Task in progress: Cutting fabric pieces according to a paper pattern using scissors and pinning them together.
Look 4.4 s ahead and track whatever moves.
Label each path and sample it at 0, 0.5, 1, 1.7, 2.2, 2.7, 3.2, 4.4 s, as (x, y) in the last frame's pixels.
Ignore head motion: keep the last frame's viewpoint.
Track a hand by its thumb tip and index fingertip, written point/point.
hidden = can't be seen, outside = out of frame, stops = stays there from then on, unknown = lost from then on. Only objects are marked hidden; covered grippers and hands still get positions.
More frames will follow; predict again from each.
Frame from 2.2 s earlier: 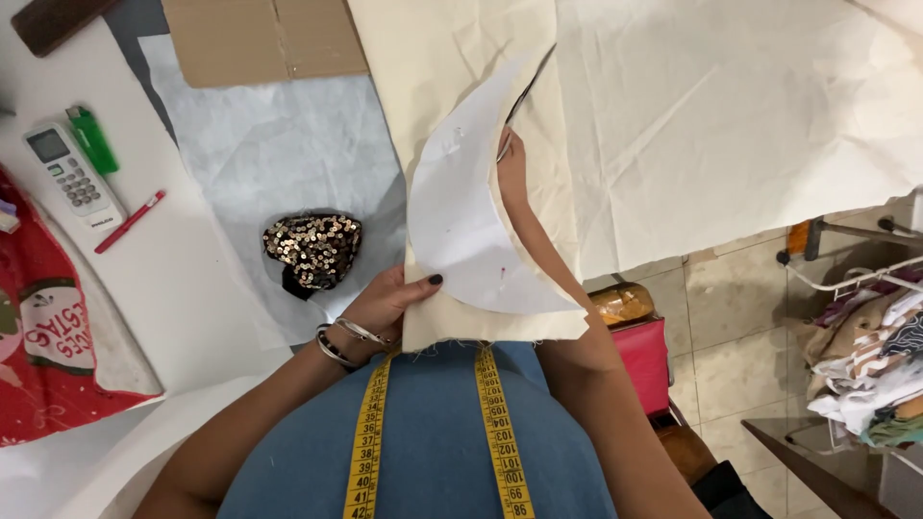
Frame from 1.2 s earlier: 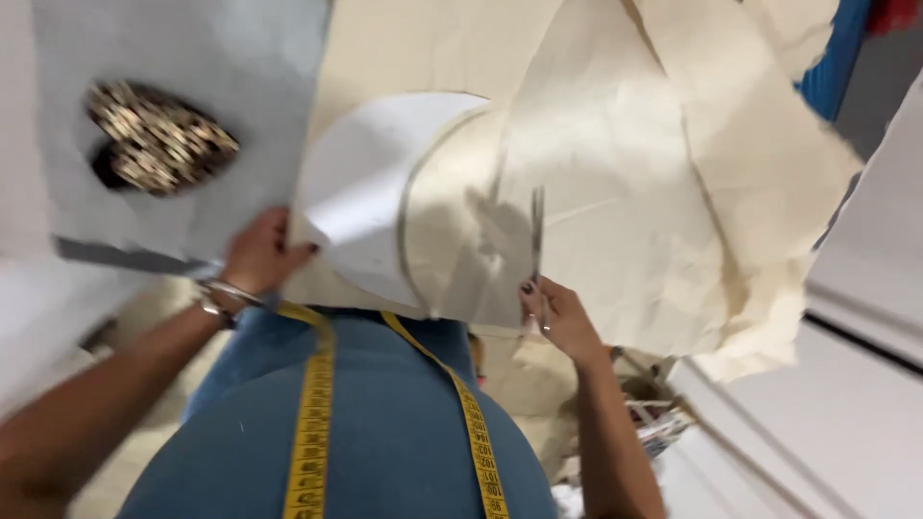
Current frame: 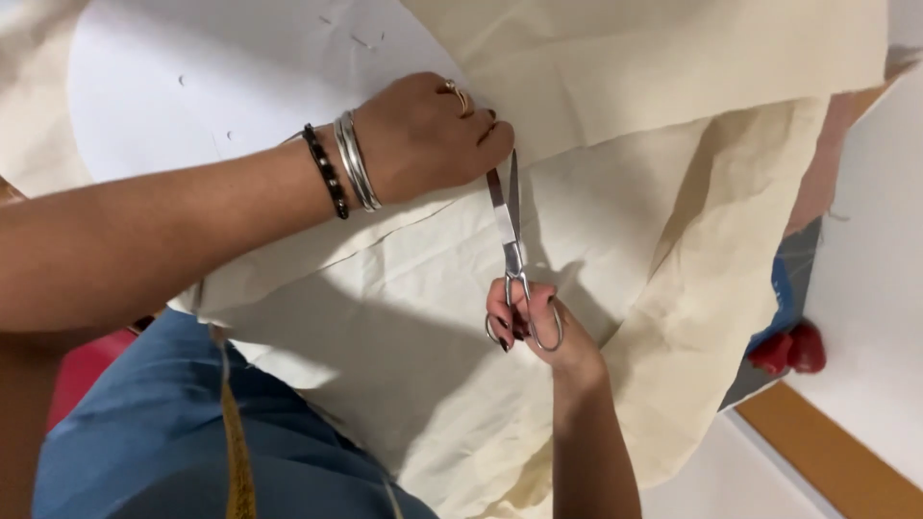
metal scissors: (513, 259) (533, 256) (521, 267) (511, 262) (513, 261) (521, 237) (522, 228) (544, 228)
white crescent paper pattern pinned to cream fabric: (238, 72) (263, 87) (263, 87) (255, 88) (255, 93) (252, 87) (253, 82) (235, 91)
large cream fabric sheet: (606, 79) (606, 79) (606, 79) (593, 70) (597, 70) (596, 64) (592, 55) (569, 46)
left hand: (484, 114)/(470, 139) (460, 169)/(476, 165) (452, 200)/(475, 173) (472, 180)/(479, 160) (500, 156)/(499, 160) (496, 157)/(497, 168) (495, 158)/(498, 171) (487, 157)/(491, 165)
right hand: (552, 286)/(514, 324) (580, 294)/(530, 320) (579, 299)/(513, 337) (538, 297)/(490, 328) (518, 309)/(495, 330) (513, 281)/(510, 299) (506, 273)/(514, 288) (531, 273)/(537, 286)

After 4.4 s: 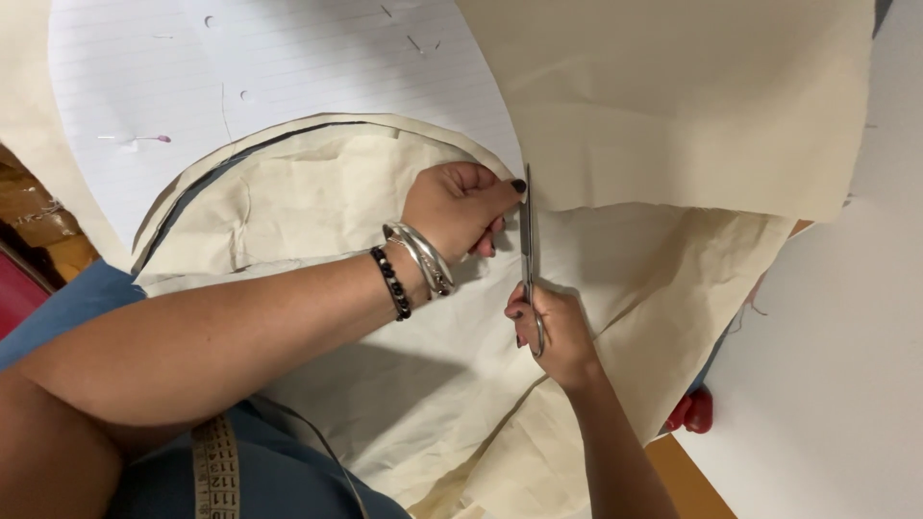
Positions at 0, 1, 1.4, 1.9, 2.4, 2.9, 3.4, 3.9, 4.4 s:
metal scissors: (529, 264) (543, 245) (548, 251) (554, 246) (557, 219) (558, 220) (557, 196) (556, 184) (557, 164)
white crescent paper pattern pinned to cream fabric: (281, 55) (266, 30) (263, 32) (260, 33) (257, 29) (253, 25) stops
large cream fabric sheet: (627, 123) (631, 96) (629, 94) (632, 92) (632, 83) (636, 81) (635, 75) (640, 69) (643, 64)
left hand: (511, 191)/(509, 198) (500, 178)/(498, 194) (504, 175)/(501, 190) stops
right hand: (508, 304)/(510, 316) (528, 290)/(528, 297) (532, 296)/(530, 302) (533, 293)/(539, 305) (545, 264)/(555, 281) (546, 268)/(555, 286) (547, 233)/(558, 261) (546, 229)/(558, 251) (544, 211)/(563, 230)

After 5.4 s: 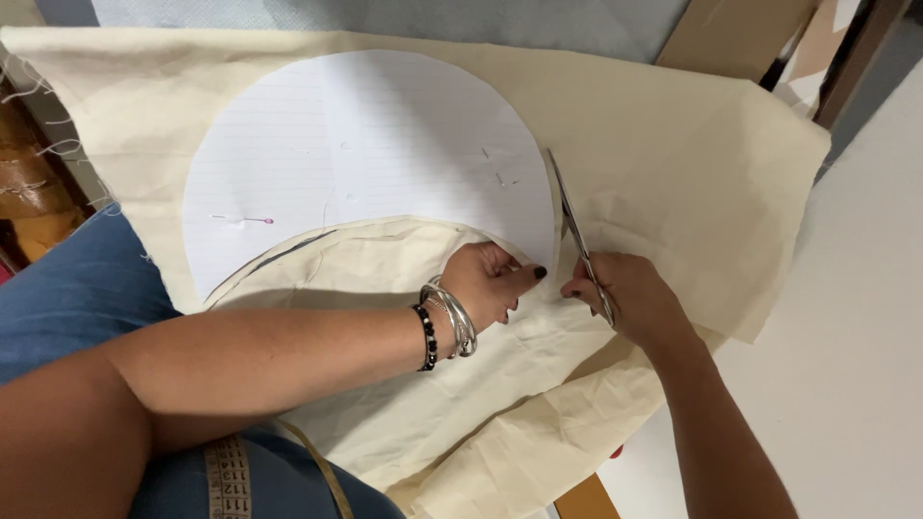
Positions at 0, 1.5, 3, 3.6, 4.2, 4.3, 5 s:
metal scissors: (578, 242) (585, 196) (566, 148) (551, 134) (614, 146) (647, 171) (596, 225)
white crescent paper pattern pinned to cream fabric: (371, 141) (376, 169) (376, 188) (385, 200) (386, 196) (383, 195) (378, 119)
large cream fabric sheet: (663, 209) (673, 161) (637, 122) (614, 123) (707, 151) (715, 176) (666, 232)
left hand: (537, 269)/(527, 274) (533, 274)/(531, 282) (532, 275)/(495, 302) (531, 275)/(503, 304) (535, 282)/(532, 276) (534, 285)/(537, 273) (537, 264)/(525, 276)
right hand: (564, 287)/(581, 296) (579, 244)/(604, 241) (578, 211)/(628, 185) (567, 193)/(601, 151) (555, 209)/(571, 188) (576, 210)/(583, 195) (556, 252)/(558, 260)

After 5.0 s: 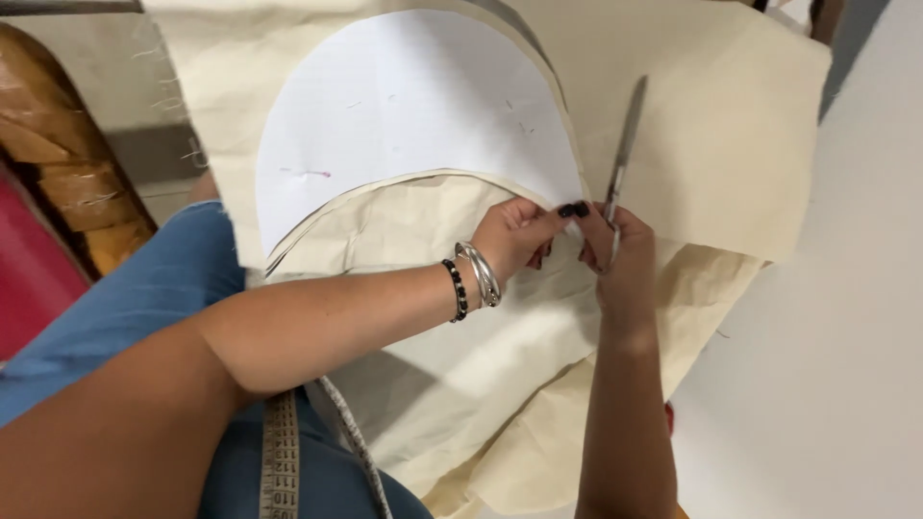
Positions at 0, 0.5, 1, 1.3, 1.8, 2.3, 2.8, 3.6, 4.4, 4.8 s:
metal scissors: (617, 176) (608, 291) (432, 359) (484, 400) outside outside outside outside outside outside
white crescent paper pattern pinned to cream fabric: (411, 98) (443, 157) (440, 192) (534, 365) outside hidden hidden hidden hidden hidden
left hand: (567, 214)/(556, 228) (467, 226)/(460, 230) (430, 222)/(424, 177) (516, 393)/(559, 368) outside unknown
right hand: (583, 205)/(584, 215) (558, 314)/(568, 322) (399, 375)/(400, 374) (443, 414)/(445, 405) outside outside outside outside outside outside

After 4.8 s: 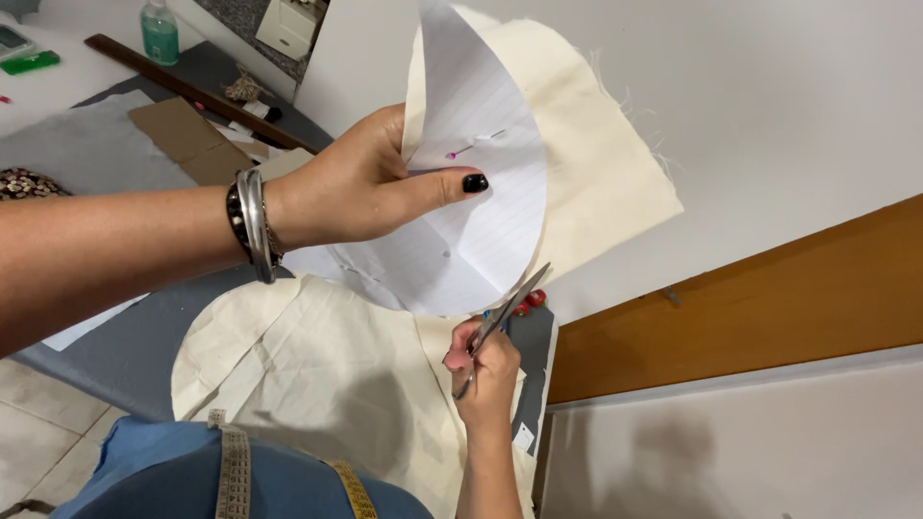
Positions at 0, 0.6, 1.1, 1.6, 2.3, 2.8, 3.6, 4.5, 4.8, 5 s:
metal scissors: (496, 320) (495, 314) (498, 311) (488, 316) (486, 318) (477, 320) (469, 328) (461, 344) (434, 371) (397, 414)
white crescent paper pattern pinned to cream fabric: (469, 231) (460, 228) (457, 248) (439, 250) (424, 268) (415, 273) (391, 289) (377, 322) (351, 346) (313, 390)
left hand: (475, 186)/(486, 173) (475, 174)/(473, 174) (475, 204)/(467, 201) (463, 207)/(472, 191) (456, 226)/(456, 217) (444, 230)/(450, 218) (431, 244)/(442, 237) (422, 281)/(432, 266) (392, 315)/(416, 298) (361, 362)/(375, 350)
right hand: (460, 353)/(457, 360) (452, 346)/(451, 358) (463, 355)/(463, 352) (454, 341)/(452, 360) (454, 355)/(454, 363) (442, 347)/(441, 368) (431, 368)/(439, 374) (428, 387)/(435, 391) (417, 409)/(409, 417) (383, 443)/(382, 464)

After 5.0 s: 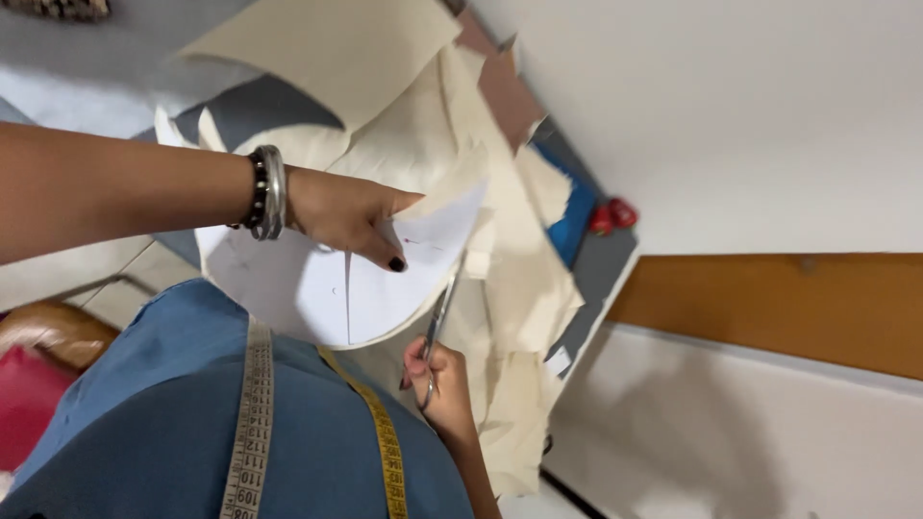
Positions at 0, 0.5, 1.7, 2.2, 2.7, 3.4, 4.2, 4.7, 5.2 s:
metal scissors: (436, 326) (370, 307) (372, 310) (373, 311) (379, 292) (378, 292) (381, 296) (384, 283) (389, 283)
white crescent paper pattern pinned to cream fabric: (343, 288) (299, 274) stops
left hand: (403, 270)/(424, 258) (352, 262)/(367, 251) (384, 228)/(373, 229) (383, 227)/(373, 226) (383, 218)/(383, 223) (378, 219)/(345, 214) (381, 222)/(355, 223) stops
right hand: (414, 353)/(409, 372) (357, 320)/(355, 352) (357, 321)/(350, 342) (359, 325)/(354, 343) (365, 303)/(363, 329) (363, 302)/(363, 327) (367, 308)/(365, 330) (371, 299)/(372, 315) (372, 300)/(379, 323)

